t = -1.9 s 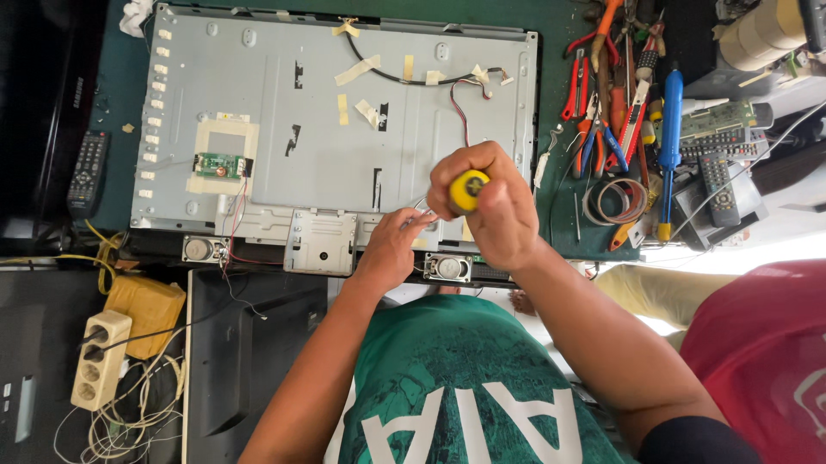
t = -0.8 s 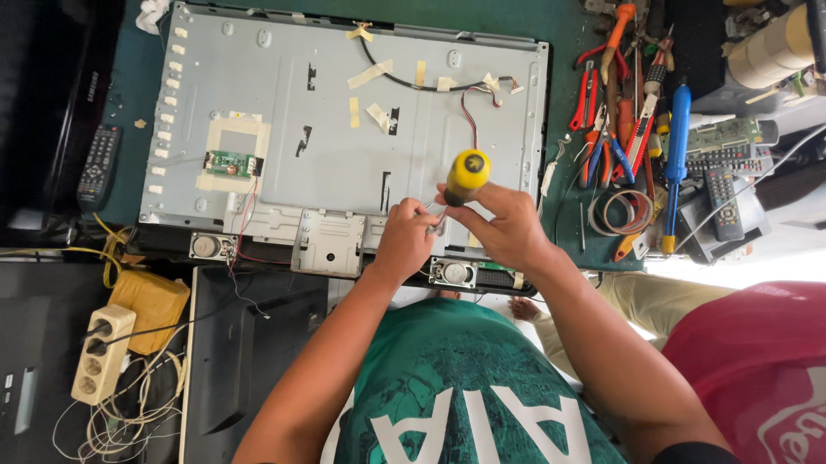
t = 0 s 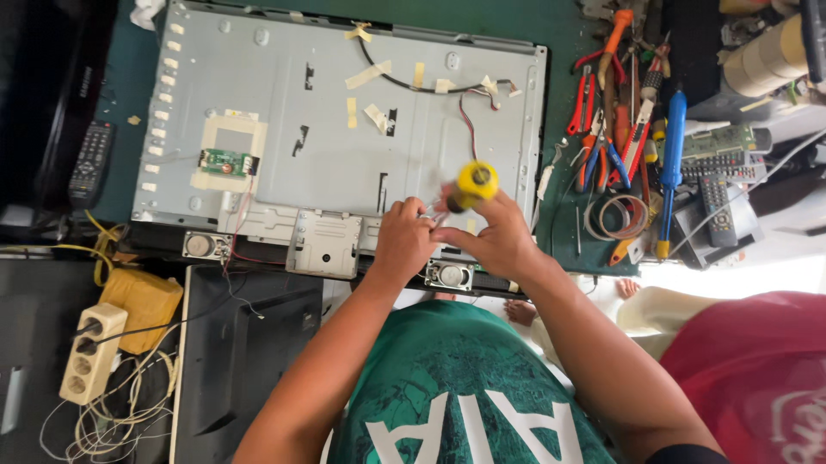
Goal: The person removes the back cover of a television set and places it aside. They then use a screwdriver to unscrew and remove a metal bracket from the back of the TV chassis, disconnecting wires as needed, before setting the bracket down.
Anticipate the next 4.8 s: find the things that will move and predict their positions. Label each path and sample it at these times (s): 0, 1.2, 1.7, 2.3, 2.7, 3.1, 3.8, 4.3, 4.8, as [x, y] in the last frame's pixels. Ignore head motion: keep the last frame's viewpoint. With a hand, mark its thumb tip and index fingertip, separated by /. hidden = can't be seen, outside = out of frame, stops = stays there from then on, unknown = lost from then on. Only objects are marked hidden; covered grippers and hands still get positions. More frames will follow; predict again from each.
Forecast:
yellow and black long screwdriver: [465, 193] [486, 225] [425, 236] [400, 250] [384, 246] [376, 246] [390, 242] [399, 228] [410, 240]
left hand: [444, 234]/[434, 236] [368, 266]/[371, 252] [393, 264]/[394, 262] [411, 261]/[412, 255] [407, 306]/[416, 288] [429, 291]/[439, 288] [432, 297]/[413, 292] [409, 256]/[401, 248] [389, 269]/[388, 258]
right hand: [436, 239]/[444, 209] [435, 250]/[443, 237] [401, 258]/[399, 251] [408, 284]/[397, 203] [399, 260]/[374, 235] [386, 260]/[365, 230] [413, 212]/[364, 244] [388, 272]/[383, 247] [397, 264]/[393, 258]

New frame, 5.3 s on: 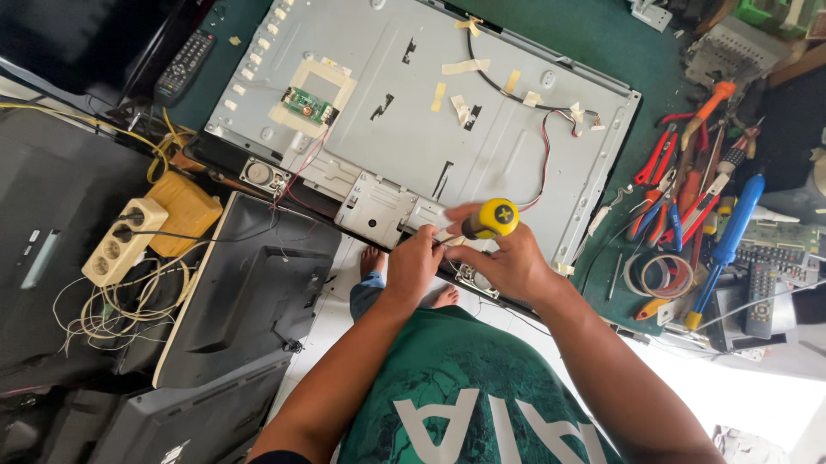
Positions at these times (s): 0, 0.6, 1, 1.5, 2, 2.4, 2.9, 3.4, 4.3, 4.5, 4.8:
yellow and black long screwdriver: [483, 223] [611, 214] [564, 194] [360, 118] [285, 72] [282, 71] [280, 76] [195, 17] [249, 44] [252, 38] [254, 45]
left hand: [444, 256]/[433, 241] [440, 252]/[445, 247] [247, 206]/[255, 201] [267, 149]/[276, 154] [302, 160]/[316, 141] [301, 158]/[317, 142] [301, 158]/[316, 143] [306, 136]/[311, 132] [294, 122]/[283, 111] [304, 148]/[307, 142] [311, 152]/[312, 148]
right hand: [446, 258]/[452, 236] [551, 225]/[561, 216] [529, 197]/[538, 189] [324, 131]/[328, 123] [265, 92]/[266, 85] [264, 92]/[263, 83] [259, 95]/[263, 86] [206, 8]/outside [232, 89]/[246, 72] [247, 75]/[242, 65] [237, 81]/[249, 71]

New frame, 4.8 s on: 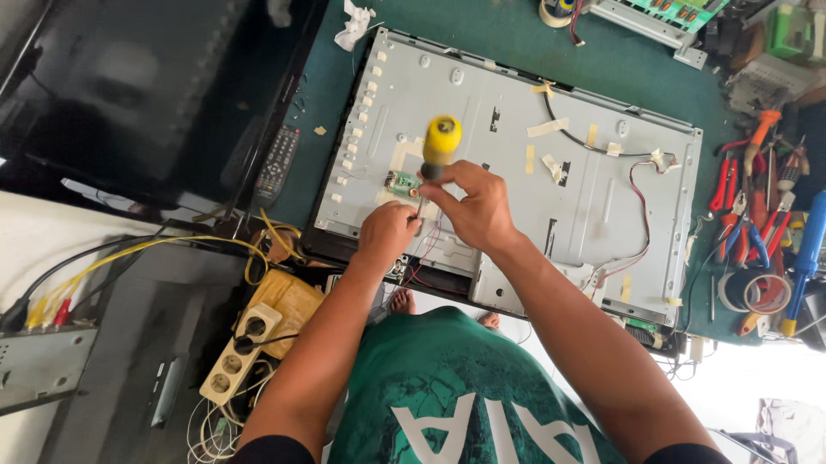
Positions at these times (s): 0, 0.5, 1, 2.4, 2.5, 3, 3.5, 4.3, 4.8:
yellow and black long screwdriver: [434, 161] [484, 153] outside outside outside outside outside outside outside
left hand: [420, 229]/[417, 224] [419, 226]/[414, 224] [460, 246]/[469, 251] [589, 331]/[594, 315] [597, 342]/[596, 329] [582, 344]/[579, 330] [611, 348]/[610, 340] [599, 343]/[598, 335] [498, 336]/[495, 328]
right hand: [418, 196]/[427, 185] [460, 188]/[460, 179] [783, 319]/[781, 316] outside outside outside outside [813, 442]/[814, 440] [761, 395]/[773, 399]

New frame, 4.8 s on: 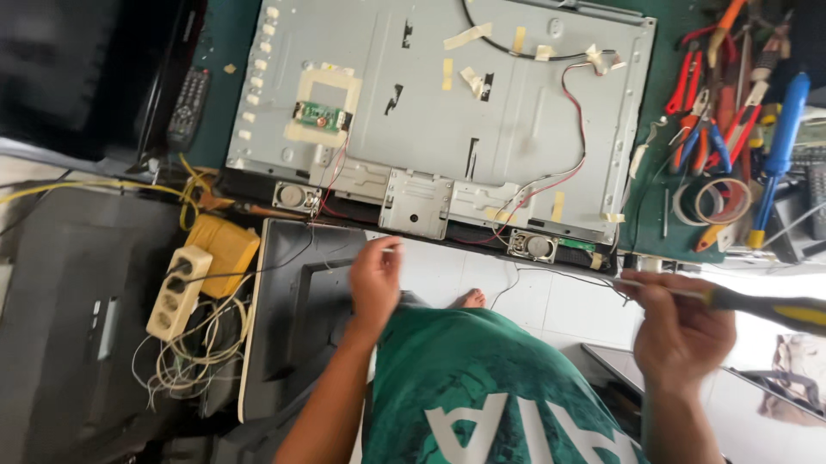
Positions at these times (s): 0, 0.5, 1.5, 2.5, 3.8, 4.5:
yellow and black long screwdriver: [723, 299] [357, 159] [337, 152] [272, 139] [305, 149] [723, 337]
left hand: [399, 255]/[400, 249] [346, 205]/[355, 192] [354, 199]/[359, 192] [348, 194]/[350, 188] [355, 206]/[347, 211] [360, 210]/[361, 204]
right hand: [645, 289]/[654, 291] [336, 183]/[341, 174] [325, 178]/[330, 165] [266, 178]/[264, 135] [303, 180]/[303, 177] [659, 304]/[674, 300]

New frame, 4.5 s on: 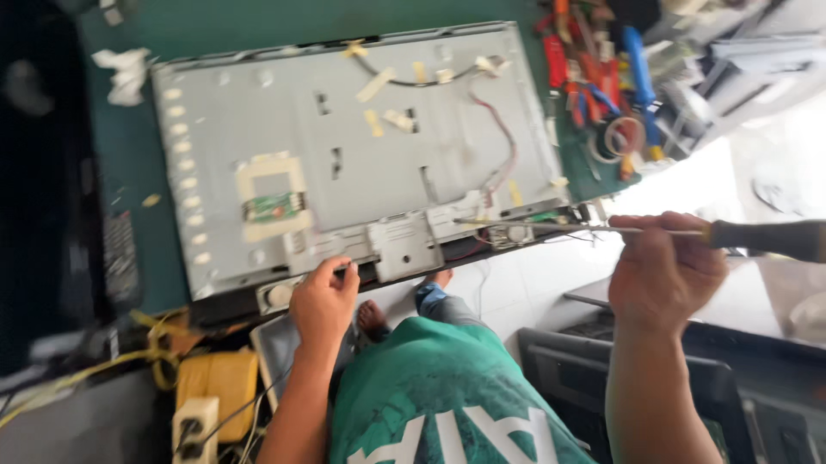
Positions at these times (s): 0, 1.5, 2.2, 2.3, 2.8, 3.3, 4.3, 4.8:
yellow and black long screwdriver: [707, 235] [620, 141] [574, 147] stops
thin red and black wire: [310, 241] [310, 241] [310, 241] [310, 241] [310, 241] [310, 241] [280, 235] [268, 234]
left hand: [350, 276]/[348, 270] [429, 291]/[420, 274] [420, 281]/[417, 284] [416, 281]/[413, 282] [375, 295]/[372, 290] [339, 281]/[301, 272] [284, 274]/[272, 264] [287, 259]/[275, 256]
right hand: [649, 233]/[662, 224] [610, 159]/[603, 158] [565, 166]/[562, 160] [568, 162]/[564, 156] [479, 214]/[468, 189] [467, 241]/[455, 200] [466, 245]/[444, 205] [462, 258]/[447, 212]

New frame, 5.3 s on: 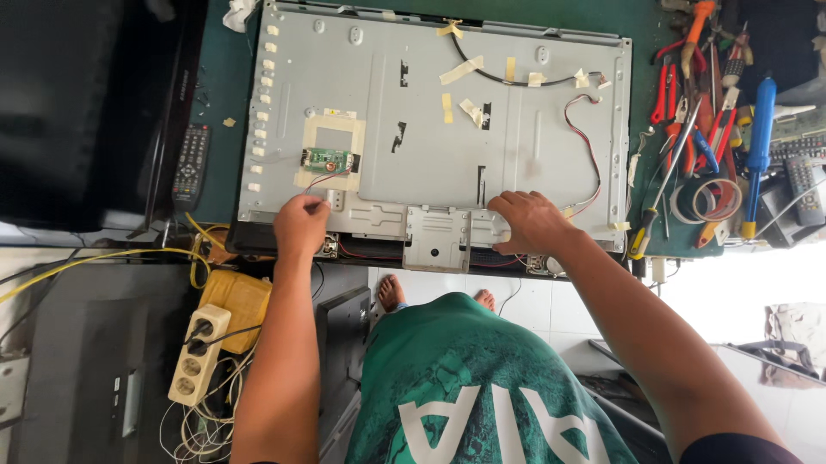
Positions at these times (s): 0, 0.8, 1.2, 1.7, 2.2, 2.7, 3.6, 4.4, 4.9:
grey metal stand bracket: [436, 233] [451, 212] [553, 244] [608, 330] [627, 438] [602, 404] [584, 352] [581, 355] [595, 350]
left hand: [332, 211]/[322, 209] [288, 188]/[306, 193] [345, 217]/[337, 203] [592, 284]/[593, 263] [603, 383]/[606, 369] [594, 391]/[582, 386] [494, 293]/[489, 297] [462, 294]/[458, 292] [485, 291]/[483, 295]
right hand: [499, 256]/[493, 218] [519, 211]/[514, 181] [622, 279]/[659, 246] [581, 420]/[619, 397] outside [520, 439]/[549, 442] [572, 347]/[566, 355] [581, 351]/[576, 356] [547, 334]/[551, 340]

